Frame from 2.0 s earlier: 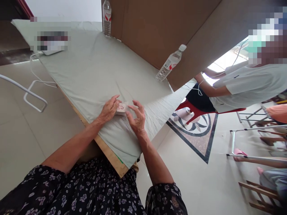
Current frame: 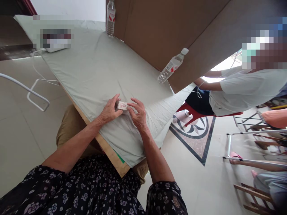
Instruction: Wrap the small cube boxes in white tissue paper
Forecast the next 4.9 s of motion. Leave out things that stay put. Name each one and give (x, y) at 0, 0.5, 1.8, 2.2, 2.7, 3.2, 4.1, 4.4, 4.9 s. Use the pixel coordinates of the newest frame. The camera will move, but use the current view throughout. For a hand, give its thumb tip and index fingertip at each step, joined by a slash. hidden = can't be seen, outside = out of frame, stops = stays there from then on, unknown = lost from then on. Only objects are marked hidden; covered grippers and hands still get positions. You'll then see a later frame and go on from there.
small cube box with red print: (122, 106) (123, 106) (123, 108) (123, 108) (123, 108) (125, 108) (157, 109) stops
white tissue paper sheet: (122, 106) (123, 106) (127, 99) (127, 102) (124, 100) (130, 106) (126, 104) (124, 106) (124, 106)
left hand: (120, 111)/(120, 94) (122, 111)/(121, 95) (120, 104)/(118, 102) (111, 99)/(109, 101) (105, 99)/(104, 95) (124, 104)/(124, 105) (119, 116)/(118, 106) (118, 117)/(117, 106) (120, 115)/(121, 106)
right hand: (128, 107)/(126, 104) (126, 97)/(124, 99) (133, 101)/(133, 103) (140, 103)/(141, 106) (129, 107)/(130, 99) (122, 129)/(120, 128) (156, 110)/(161, 104) (125, 119)/(128, 107) (126, 122)/(130, 109)

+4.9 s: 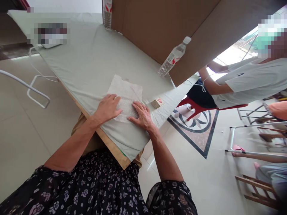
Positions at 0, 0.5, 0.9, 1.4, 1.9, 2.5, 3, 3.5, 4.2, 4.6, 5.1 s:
small cube box with red print: (157, 103) (157, 103) (155, 101) (125, 103) (124, 103) (125, 103) (125, 103) (126, 103) (126, 104) hidden hidden
white tissue paper sheet: (125, 99) (125, 99) (125, 99) (125, 99) (125, 99) (125, 99) (126, 94) (127, 94) (128, 94) (125, 95) (123, 94)
left hand: (121, 110)/(121, 101) (120, 114)/(119, 97) (120, 114)/(120, 96) (120, 114)/(121, 96) (119, 114)/(120, 96) (115, 121)/(118, 107) (125, 101)/(123, 102) (127, 100)/(122, 102) (127, 101)/(123, 102) (112, 100)/(113, 96) (114, 100)/(106, 98)
right hand: (127, 117)/(130, 104) (139, 111)/(141, 103) (150, 102)/(155, 95) (123, 107)/(123, 98) (121, 107)/(122, 96) (126, 119)/(124, 120) (130, 101)/(130, 103) (129, 100)/(130, 103) (130, 104)/(126, 103) (121, 104)/(120, 103) (118, 104)/(120, 105)

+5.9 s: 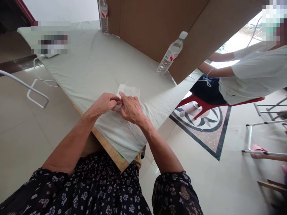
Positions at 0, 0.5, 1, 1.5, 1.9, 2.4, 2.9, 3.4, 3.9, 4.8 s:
white tissue paper sheet: (127, 96) (129, 100) (128, 98) (128, 96) (126, 95) (125, 94) (126, 98) (125, 97) (126, 95) (122, 112)
left hand: (117, 105)/(121, 106) (121, 106)/(123, 105) (121, 106)/(123, 106) (122, 107)/(124, 106) (123, 106)/(125, 105) (123, 106)/(122, 103) (123, 108)/(124, 101) (124, 109)/(126, 106) (123, 108)/(125, 104) (118, 116)/(122, 104)
right hand: (123, 107)/(119, 94) (136, 108)/(144, 103) (130, 107)/(138, 96) (127, 102)/(134, 93) (124, 104)/(130, 93) (127, 107)/(123, 94) (127, 93)/(133, 92) (124, 92)/(128, 93) (123, 93)/(124, 94) (126, 114)/(119, 110)

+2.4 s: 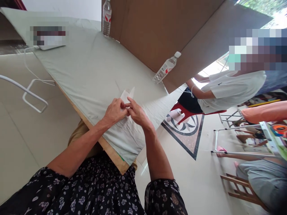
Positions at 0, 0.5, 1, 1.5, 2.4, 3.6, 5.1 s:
small cube box with red print: hidden hidden hidden hidden (122, 116) (120, 112) (120, 109)
white tissue paper sheet: (127, 98) (126, 102) (125, 100) (127, 99) (122, 115) (121, 108) (120, 109)
left hand: (124, 110)/(123, 107) (123, 112)/(125, 105) (124, 112)/(126, 109) (123, 112)/(125, 107) (118, 118)/(123, 108) (122, 109)/(120, 98) (116, 100)/(118, 98)
right hand: (128, 110)/(124, 98) (128, 97)/(132, 96) (125, 96)/(128, 97) (126, 97)/(126, 98) (125, 117)/(120, 113) (125, 105)/(125, 101) (124, 113)/(128, 101)

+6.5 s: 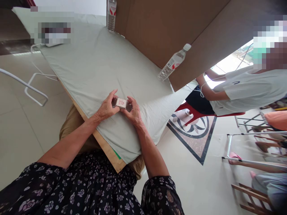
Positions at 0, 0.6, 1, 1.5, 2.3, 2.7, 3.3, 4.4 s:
white tissue paper sheet: (121, 103) (121, 103) (119, 102) (123, 100) (123, 98) (128, 97) (127, 96) (124, 99)
left hand: (117, 108)/(117, 90) (118, 108)/(119, 90) (118, 108)/(119, 90) (120, 108)/(120, 89) (120, 105)/(120, 93) (110, 96)/(109, 97) (118, 94)/(121, 92) (121, 113)/(121, 94)
right hand: (120, 109)/(126, 96) (126, 102)/(123, 102) (122, 98)/(121, 102) (128, 78)/(127, 82) (125, 97)/(128, 98) (138, 95)/(138, 96) (140, 92)/(137, 91) (124, 109)/(125, 97)

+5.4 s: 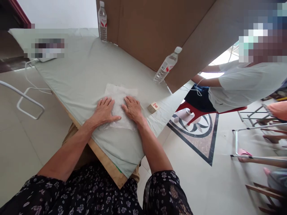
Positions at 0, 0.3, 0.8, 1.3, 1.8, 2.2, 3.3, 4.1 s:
small cube box with red print: (153, 108) (153, 108) (153, 108) (153, 108) (124, 106) (121, 108) (121, 108) (120, 113)
left hand: (119, 116)/(115, 100) (120, 118)/(114, 101) (120, 116)/(119, 103) (119, 118)/(116, 103) (120, 119)/(115, 99) (119, 120)/(116, 99) (115, 109)/(115, 109) (119, 110)/(115, 111)
right hand: (122, 105)/(123, 98) (127, 103)/(130, 97) (130, 102)/(131, 97) (145, 107)/(152, 98) (125, 110)/(123, 100) (122, 114)/(117, 103) (124, 113)/(125, 114) (123, 109)/(125, 110)

